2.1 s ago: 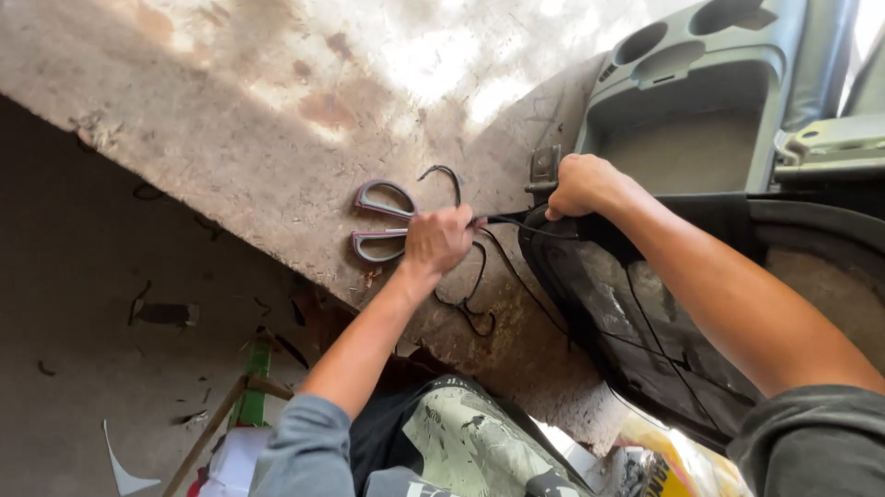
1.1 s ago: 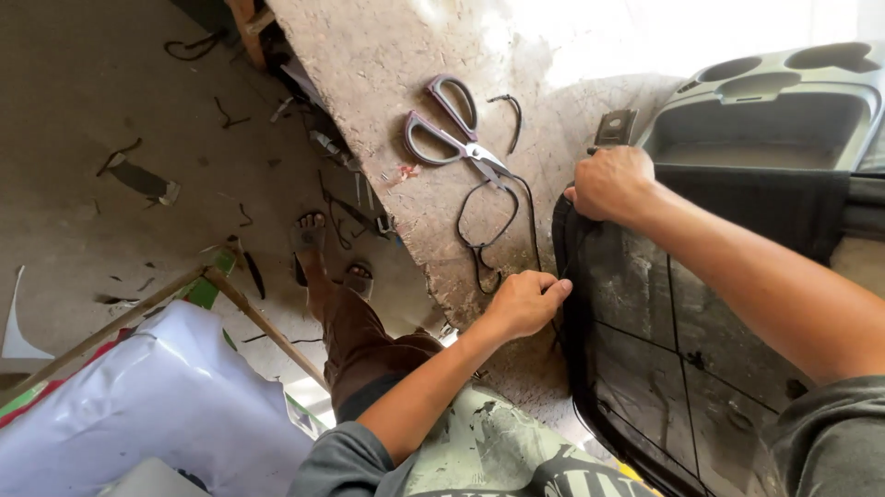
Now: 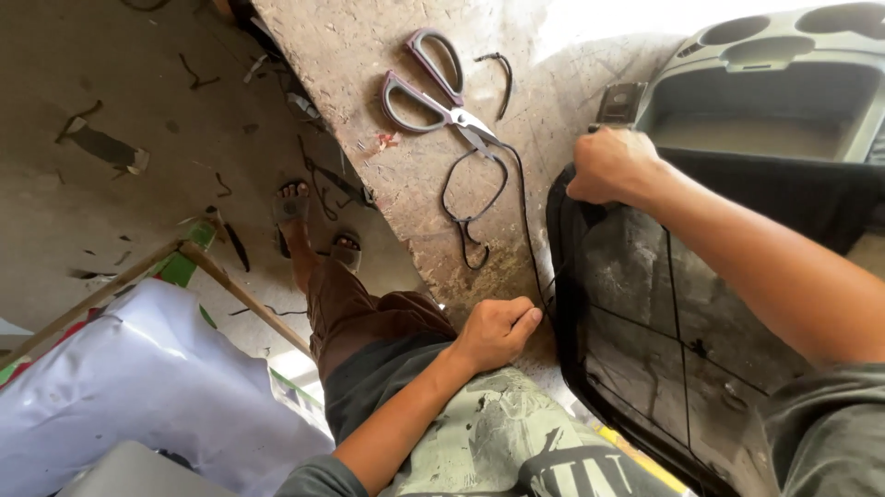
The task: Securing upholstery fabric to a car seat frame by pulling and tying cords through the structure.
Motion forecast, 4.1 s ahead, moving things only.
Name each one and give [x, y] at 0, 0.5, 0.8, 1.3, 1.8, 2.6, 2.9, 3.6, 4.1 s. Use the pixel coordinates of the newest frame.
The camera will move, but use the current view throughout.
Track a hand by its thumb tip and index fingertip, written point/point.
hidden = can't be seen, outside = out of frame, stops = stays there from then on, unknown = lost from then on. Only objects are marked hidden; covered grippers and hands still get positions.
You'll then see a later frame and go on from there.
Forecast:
short black cord: [548, 297] [575, 333] [577, 336] [578, 339] [581, 314] [577, 316] [571, 314] [564, 317] [561, 328]
left hand: [539, 309]/[521, 325] [578, 347]/[552, 355] [567, 349]/[542, 355] [563, 345]/[552, 352] [572, 322]/[581, 318] [564, 322]/[575, 310] [559, 329]/[562, 315] [558, 311]/[540, 323] [558, 346]/[535, 351]
right hand: [577, 185]/[592, 180] [567, 171]/[576, 166] [533, 238]/[544, 248] [572, 355]/[586, 335] [571, 333]/[577, 311] [570, 343]/[574, 311] [572, 339]/[570, 307] [576, 313]/[565, 313] [570, 309]/[563, 306]

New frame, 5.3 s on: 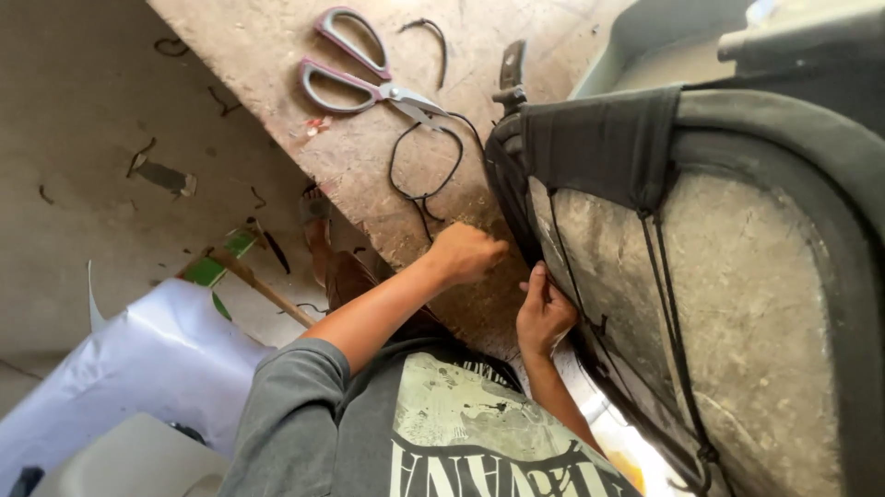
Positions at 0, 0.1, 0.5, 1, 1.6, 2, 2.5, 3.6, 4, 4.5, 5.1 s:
short black cord: [523, 261] [521, 261] [517, 246] [498, 259] [520, 244] [525, 243] [526, 265] [541, 268] [539, 272] [544, 266] [524, 272]
left hand: [493, 261]/[490, 254] [497, 265]/[493, 257] [486, 249]/[484, 240] [465, 252]/[465, 250] [516, 213]/[517, 204] [535, 228]/[540, 230] [491, 280]/[483, 294] [534, 260]/[534, 251] [540, 286]/[539, 273] [541, 276]/[543, 270] [485, 239]/[489, 242]
right hand: [538, 264]/[526, 272] [543, 263]/[529, 272] [533, 258]/[535, 255] [534, 261]/[528, 259] [533, 264]/[526, 264] [531, 265]/[526, 264] [531, 264]/[526, 264] [544, 273]/[543, 261] [545, 278]/[540, 264] [551, 273]/[544, 257] [538, 273]/[540, 256]

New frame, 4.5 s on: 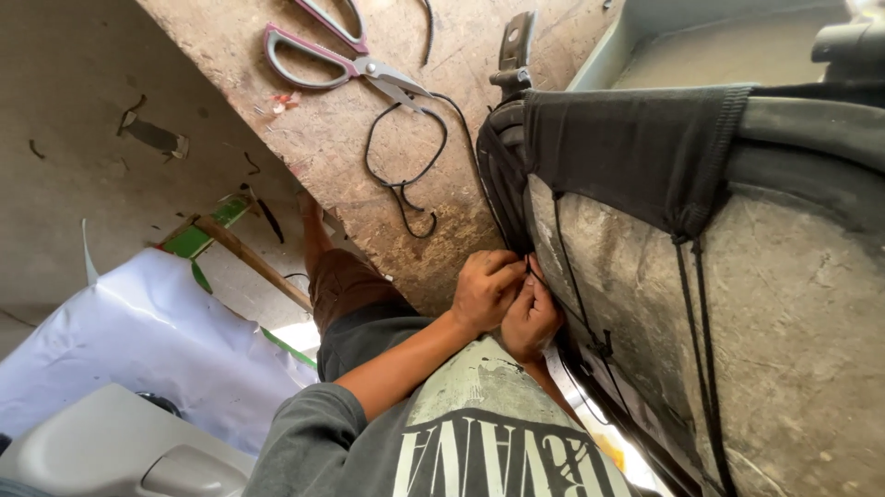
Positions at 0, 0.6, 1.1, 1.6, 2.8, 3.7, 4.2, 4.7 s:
scissors with pink and grey handles: [354, 62] [354, 62] [354, 62] [354, 62] [354, 62] [353, 56] [353, 53] [357, 142]
short black cord: [528, 266] [505, 273] [490, 277] [532, 267] [525, 272] [536, 272] [509, 269] [511, 272]
left hand: [525, 276]/[527, 270] [464, 236]/[467, 240] [475, 255]/[485, 250] [526, 280]/[536, 270] [526, 289]/[505, 309] unknown
right hand: [535, 275]/[529, 256] [522, 273]/[526, 255] [519, 272]/[513, 264] [527, 281]/[534, 263] [530, 264]/[523, 259] [521, 277]/[524, 270] [497, 276]/[478, 273] [501, 289]/[479, 282]

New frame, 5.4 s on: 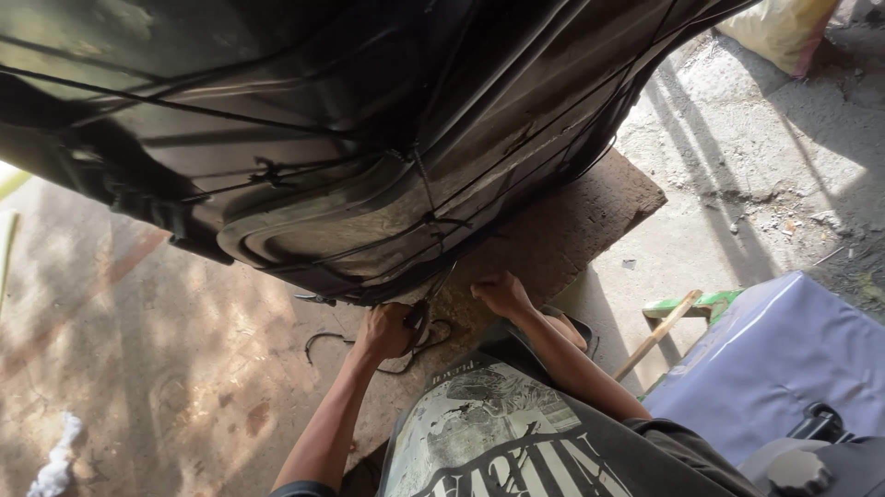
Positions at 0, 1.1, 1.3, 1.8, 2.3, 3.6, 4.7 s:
scissors with pink and grey handles: [422, 305] [426, 344] stops
short black cord: [463, 277] [494, 284] stops
long black cord: [608, 149] [617, 147] [599, 121] [611, 162] [614, 154] [572, 171] [563, 205]
left hand: [416, 327]/[411, 328] [545, 237]/[536, 241] [530, 192]/[528, 198] [549, 196]/[543, 202] [555, 177]/[537, 197] [575, 169]/[565, 175] [591, 186]/[589, 191]
right hand: [471, 282]/[474, 282] [603, 202]/[605, 203] [591, 170]/[587, 154] [581, 224]/[595, 220] [585, 214]/[596, 216] [575, 175]/[588, 165] [573, 161]/[572, 159]

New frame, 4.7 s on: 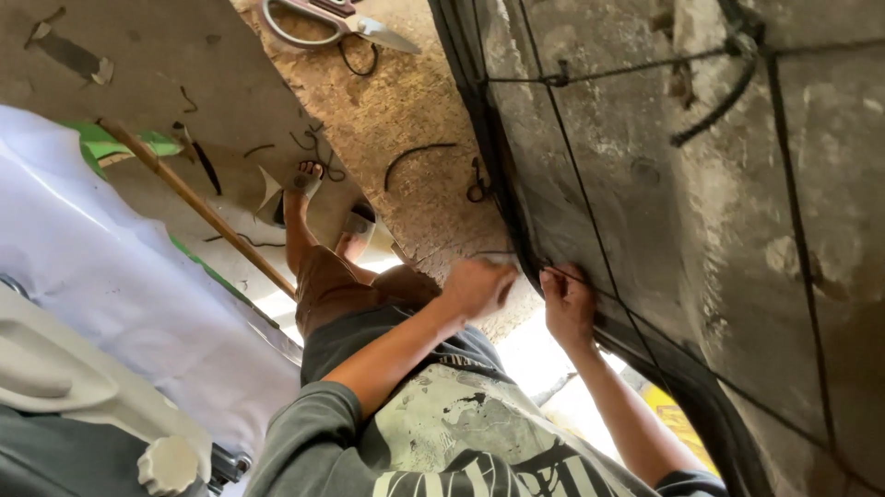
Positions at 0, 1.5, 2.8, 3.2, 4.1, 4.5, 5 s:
long black cord: [498, 254] [486, 232] [438, 66] [454, 127] [481, 105] [485, 132] [470, 144]
left hand: [513, 288]/[507, 286] [457, 218]/[448, 214] [479, 62]/[483, 81] [438, 130]/[437, 136] [465, 102]/[455, 120] [475, 141]/[466, 162] [458, 159]/[455, 182]
right hand: [546, 272]/[546, 271] [532, 261]/[528, 258] [543, 261]/[533, 260] [543, 259]/[533, 260] [542, 259]/[534, 260] [545, 258]/[537, 261] [527, 297]/[541, 275]

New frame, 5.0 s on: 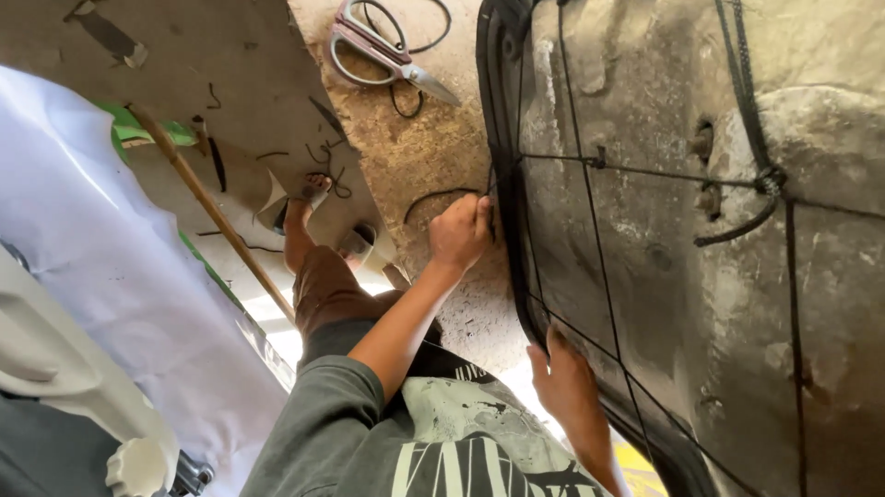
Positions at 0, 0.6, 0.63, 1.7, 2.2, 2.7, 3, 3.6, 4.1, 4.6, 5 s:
long black cord: [498, 188] [479, 181] [479, 178] [523, 162] [521, 163] [498, 130] [528, 134] [489, 147] [516, 138] [502, 148] [495, 174]
left hand: [485, 200]/[477, 220] [441, 202]/[440, 216] [441, 202]/[441, 216] [525, 158]/[530, 150] [512, 169]/[518, 154] [503, 13]/[485, 82] [561, 67]/[519, 94] [483, 168]/[407, 132] [528, 101]/[541, 95] [522, 122]/[529, 125] [488, 187]/[487, 210]
right hand: [531, 340]/[546, 321] [524, 148]/[526, 153] [528, 153]/[529, 159] [523, 185]/[512, 176] [527, 185]/[512, 177] [511, 166]/[508, 167] [506, 149]/[519, 155] [513, 150]/[516, 154] [518, 152]/[516, 151] [510, 155]/[502, 149] [509, 150]/[501, 148]

